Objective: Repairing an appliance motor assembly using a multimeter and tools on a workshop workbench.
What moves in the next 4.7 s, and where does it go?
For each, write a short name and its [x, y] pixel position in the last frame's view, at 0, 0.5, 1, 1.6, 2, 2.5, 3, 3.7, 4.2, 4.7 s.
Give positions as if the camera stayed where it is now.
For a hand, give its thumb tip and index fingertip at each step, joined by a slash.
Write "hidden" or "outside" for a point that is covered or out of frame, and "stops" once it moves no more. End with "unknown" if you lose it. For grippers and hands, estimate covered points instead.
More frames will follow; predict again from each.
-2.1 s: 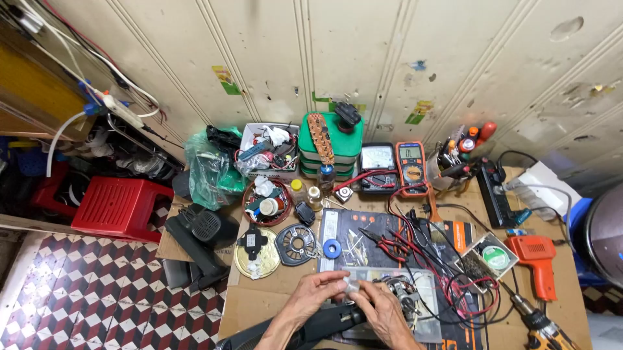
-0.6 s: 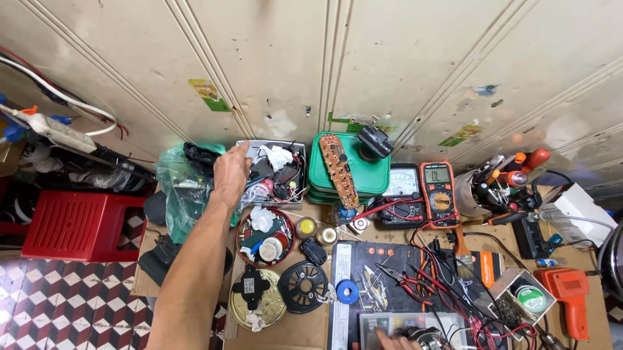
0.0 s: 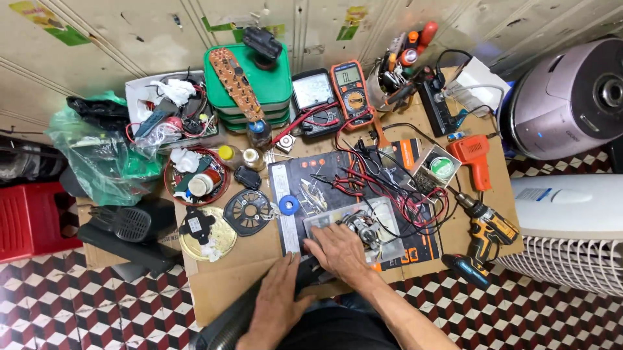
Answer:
dark grey fan stand with exposed motor: [268, 295] [277, 294] [279, 287] [282, 292] [285, 288] [283, 294] [284, 290] [290, 288] [285, 289] [284, 280]
left hand: [308, 293]/[294, 250] [321, 280]/[316, 252] [320, 276]/[318, 247] [324, 280]/[316, 247] [328, 277]/[316, 245] [337, 273]/[322, 238] [341, 271]/[330, 244] [342, 268]/[331, 244] [338, 268]/[327, 243] [337, 263]/[326, 237]
right hand: [306, 244]/[313, 230] [386, 285]/[385, 279] [397, 252]/[393, 235] [387, 248]/[387, 231] [389, 246]/[391, 227] [382, 250]/[384, 232] [392, 257]/[394, 240] [408, 257]/[407, 243] [447, 233]/[445, 222] [477, 181]/[490, 175]

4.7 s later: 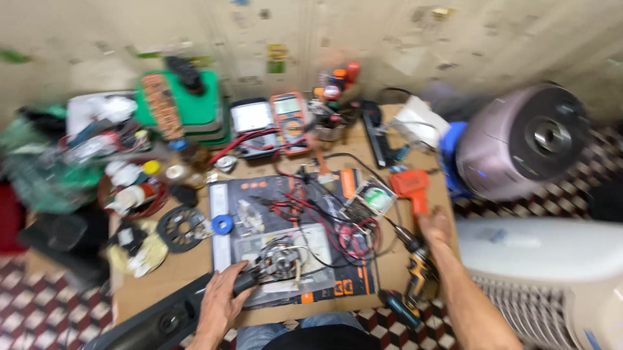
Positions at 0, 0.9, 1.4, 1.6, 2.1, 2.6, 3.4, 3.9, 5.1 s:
dark grey fan stand with exposed motor: [193, 303] [192, 309] [195, 306] [193, 309] [190, 311] [190, 319] [185, 324] stops
orange and black cordless drill: [417, 272] [417, 272] [417, 272] [423, 268] [439, 312] [316, 269] [300, 269] [308, 268] [308, 268]
orange soldering gun: [412, 188] [435, 195] [417, 204] stops
red and black multimeter probes: hidden hidden hidden hidden hidden [311, 239] [311, 239] [311, 239] [306, 198]
left hand: [253, 288]/[245, 261] [252, 292]/[244, 265] [254, 286]/[246, 261] [256, 287]/[249, 265] [254, 287]/[247, 269] [253, 286]/[243, 267] [250, 295]/[222, 264] [270, 304]/[266, 289] [294, 277]/[296, 274]
right hand: [419, 213]/[434, 208] [433, 221]/[460, 208] [436, 267]/[441, 273] [404, 274]/[423, 278] [427, 329]/[440, 316] [322, 289]/[328, 263] [309, 270]/[313, 256] [291, 270]/[290, 261] [313, 207]/[307, 196]

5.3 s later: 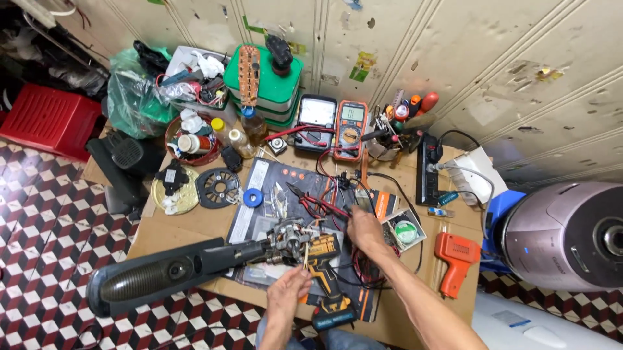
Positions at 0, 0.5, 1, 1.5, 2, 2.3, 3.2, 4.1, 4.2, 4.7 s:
red and black multimeter probes: [346, 214] [374, 277] [339, 286] [323, 269] [322, 268] [321, 269] [322, 268] [328, 291] [326, 292] [318, 292]
left hand: [305, 274]/[302, 268] [295, 276]/[300, 265] [299, 272]/[301, 265] [301, 270]/[305, 270] [300, 270]/[305, 271] [297, 265]/[302, 264] [308, 262]/[303, 254] [308, 271]/[310, 267] stops
right hand: [355, 222]/[354, 212] [383, 272]/[372, 261] [338, 279]/[335, 275] [312, 262]/[311, 266] [310, 264]/[312, 269] [310, 264]/[312, 268] [316, 266]/[314, 264] [334, 281]/[331, 274] [333, 281]/[330, 273] [329, 280]/[327, 271]

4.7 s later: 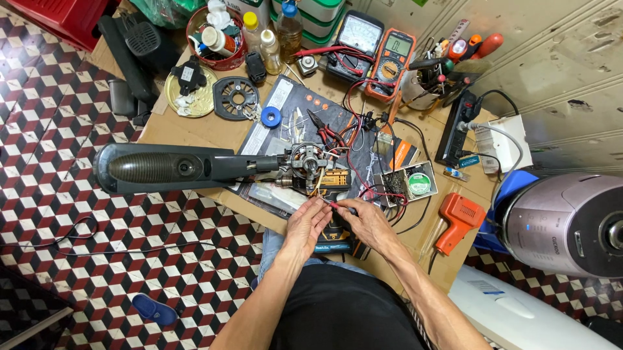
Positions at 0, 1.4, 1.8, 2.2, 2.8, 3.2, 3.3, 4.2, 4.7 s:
red and black multimeter probes: [340, 207] [324, 207] [330, 204] [322, 205] [320, 205] [319, 204] [319, 204] [322, 201] [325, 200]
right hand: [340, 211]/[339, 204] [321, 208]/[314, 201] [329, 203]/[325, 199] [322, 206]/[320, 197] [320, 207]/[318, 195] [320, 206]/[318, 194] [320, 205]/[318, 194] [325, 202]/[322, 190] [332, 195]/[328, 188]

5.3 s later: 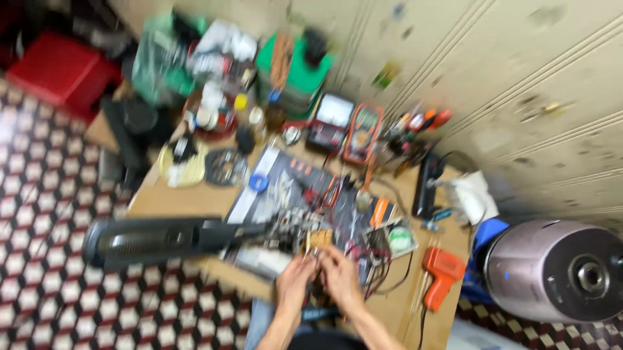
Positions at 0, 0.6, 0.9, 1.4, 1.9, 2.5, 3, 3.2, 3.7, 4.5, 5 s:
right hand: [322, 255]/[316, 250] [319, 252]/[312, 248] [320, 250]/[311, 247] [320, 246]/[312, 242] [317, 243]/[310, 238] [311, 258]/[309, 249] stops

